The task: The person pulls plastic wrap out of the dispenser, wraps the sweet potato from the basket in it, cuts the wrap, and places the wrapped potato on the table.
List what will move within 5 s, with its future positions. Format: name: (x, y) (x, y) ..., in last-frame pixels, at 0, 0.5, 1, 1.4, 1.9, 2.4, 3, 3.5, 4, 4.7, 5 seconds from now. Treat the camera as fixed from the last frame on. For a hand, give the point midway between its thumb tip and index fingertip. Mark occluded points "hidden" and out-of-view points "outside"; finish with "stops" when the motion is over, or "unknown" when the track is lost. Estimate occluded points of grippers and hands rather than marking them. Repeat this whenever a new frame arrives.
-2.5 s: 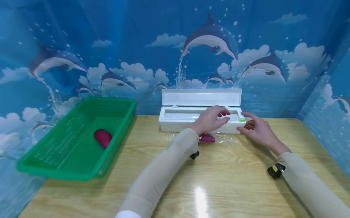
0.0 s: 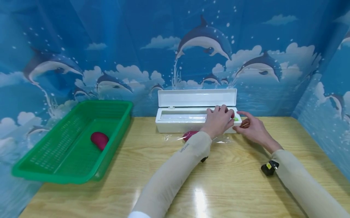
green cutter slider: (236, 119) (235, 119) (235, 119) (234, 119) (233, 119) (231, 120) (227, 120) (225, 120) (221, 120) (216, 120) (212, 120)
left hand: (233, 119) (232, 119) (231, 118) (230, 118) (230, 117) (227, 118) (228, 120) (226, 120) (223, 121) (216, 120) (213, 120)

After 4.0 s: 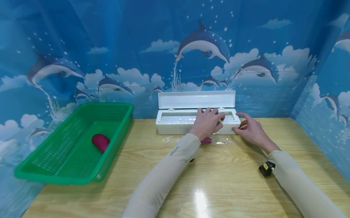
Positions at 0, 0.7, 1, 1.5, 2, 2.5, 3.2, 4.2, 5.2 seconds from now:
green cutter slider: (220, 121) (215, 121) (212, 121) (206, 121) (201, 121) (197, 121) (194, 121) hidden hidden
left hand: (222, 122) (215, 121) (213, 121) (209, 121) (204, 120) (200, 120) (196, 120) (180, 121) (169, 121)

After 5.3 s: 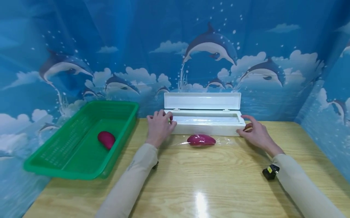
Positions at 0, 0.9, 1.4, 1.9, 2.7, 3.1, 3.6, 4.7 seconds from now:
clear plastic wrap sheet: (203, 140) (203, 140) (203, 140) (214, 136) (217, 142) (212, 143) (205, 142) (199, 141)
left hand: (172, 121) (174, 125) (189, 130) (204, 136) (201, 141) (204, 143) (204, 142) (179, 144)
right hand: (238, 123) (239, 123) (239, 125) (242, 129) (231, 145) (223, 141) (210, 144) (208, 145)

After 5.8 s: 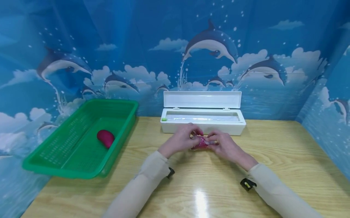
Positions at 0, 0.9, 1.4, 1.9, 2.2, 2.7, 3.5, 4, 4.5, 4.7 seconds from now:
left hand: (201, 139) (198, 143) (195, 142) (197, 137) (197, 141) (196, 139) (197, 148) (196, 137) (188, 126) (188, 126)

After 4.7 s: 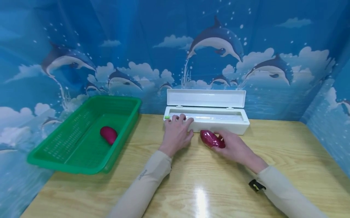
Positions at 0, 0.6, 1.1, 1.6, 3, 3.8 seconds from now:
purple sweet potato: (212, 139) (252, 133) (279, 126) (282, 128) (278, 127) (284, 129)
clear plastic wrap sheet: (212, 139) (252, 133) (279, 126) (282, 128) (278, 127) (284, 129)
left hand: (192, 125) (192, 124) (191, 125) (191, 126) (188, 120) (186, 118)
right hand: (213, 141) (251, 135) (280, 128) (284, 131) (269, 126) (233, 116)

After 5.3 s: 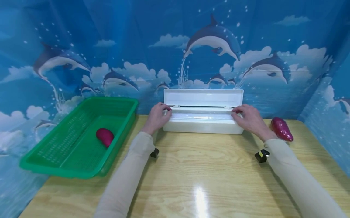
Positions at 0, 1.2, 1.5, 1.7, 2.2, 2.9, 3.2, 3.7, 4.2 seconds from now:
clear plastic wrap roll end: (202, 116) (203, 113) (203, 111) (203, 110) (204, 107) (204, 105) (204, 104) (205, 102) (205, 101)
left hand: (171, 111) (171, 101) (171, 97) (171, 95) (169, 92) (168, 89) (167, 88) (167, 85) (166, 83)
right hand: (232, 113) (238, 104) (240, 100) (241, 97) (242, 94) (244, 89) (245, 88) (247, 85) (250, 82)

